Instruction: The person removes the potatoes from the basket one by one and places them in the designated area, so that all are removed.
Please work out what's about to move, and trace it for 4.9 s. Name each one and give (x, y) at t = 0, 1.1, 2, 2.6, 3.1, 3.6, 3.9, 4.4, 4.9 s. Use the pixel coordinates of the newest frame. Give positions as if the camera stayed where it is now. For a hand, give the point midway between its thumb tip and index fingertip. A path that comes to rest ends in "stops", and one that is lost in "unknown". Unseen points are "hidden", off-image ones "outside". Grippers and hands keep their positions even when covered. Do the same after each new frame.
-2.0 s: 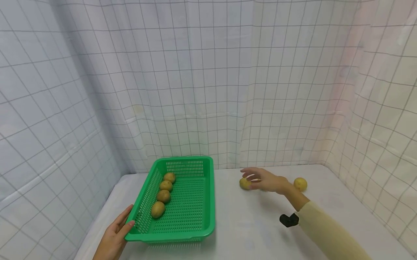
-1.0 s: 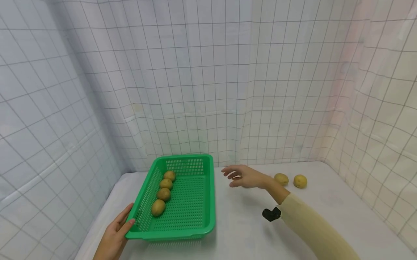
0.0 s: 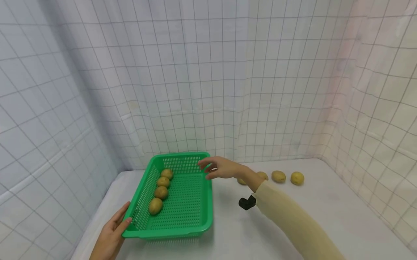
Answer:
oval yellow potato with dark patches: (156, 206) (156, 206) (156, 206) (157, 208) (159, 209) (156, 197) (153, 193) (161, 188) (174, 182)
right hand: (194, 172) (160, 183) (148, 199) (151, 208) (152, 208) (148, 195) (146, 191) (155, 187) (165, 180)

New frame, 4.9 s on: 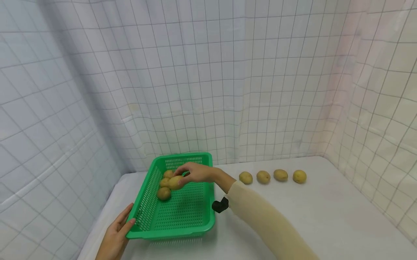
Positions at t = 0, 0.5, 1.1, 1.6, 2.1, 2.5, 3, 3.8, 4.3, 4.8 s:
oval yellow potato with dark patches: (177, 183) (184, 180) (196, 178) (208, 174) (219, 173) (226, 175) (235, 180) (245, 187) (248, 192) (249, 192)
right hand: (168, 182) (176, 180) (188, 178) (200, 173) (211, 172) (219, 174) (228, 179) (238, 185) (242, 188) (242, 190)

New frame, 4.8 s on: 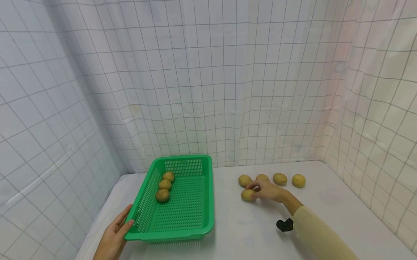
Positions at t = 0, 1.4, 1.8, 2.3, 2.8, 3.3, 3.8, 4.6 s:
right hand: (241, 193) (243, 195) (243, 194) (242, 189) (240, 186) (236, 184) (231, 182) (219, 181)

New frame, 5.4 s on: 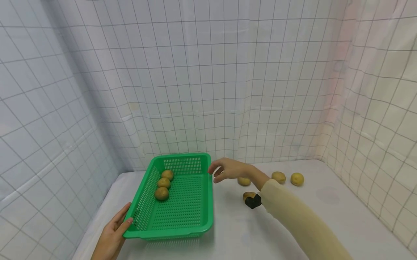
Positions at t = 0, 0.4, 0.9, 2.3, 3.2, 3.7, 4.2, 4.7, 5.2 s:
right hand: (204, 177) (196, 178) (182, 183) (159, 186) (154, 188) (156, 194) (155, 194) (155, 198) (154, 191)

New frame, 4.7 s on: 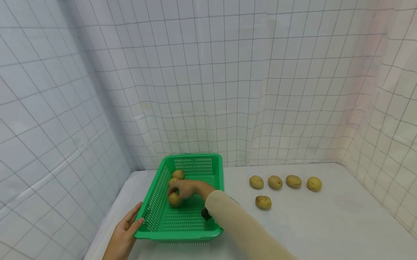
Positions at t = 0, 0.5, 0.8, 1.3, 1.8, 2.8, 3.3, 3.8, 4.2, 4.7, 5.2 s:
round brownish potato: (175, 199) (172, 190) (171, 186) (171, 180) (180, 177) (210, 172) (222, 169) (235, 172) (244, 173) (256, 175) (267, 181)
right hand: (165, 198) (163, 191) (163, 186) (163, 180) (172, 179) (201, 172) (214, 170) (225, 172) (234, 172) (247, 175) (258, 181)

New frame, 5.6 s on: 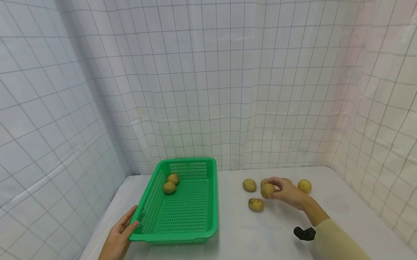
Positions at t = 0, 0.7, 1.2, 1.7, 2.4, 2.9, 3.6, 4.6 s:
round brownish potato: (268, 191) (273, 200) (277, 202) (275, 202) (274, 199) stops
right hand: (259, 190) (264, 199) (269, 202) (266, 201) (266, 191) (262, 187) (248, 186) (233, 182)

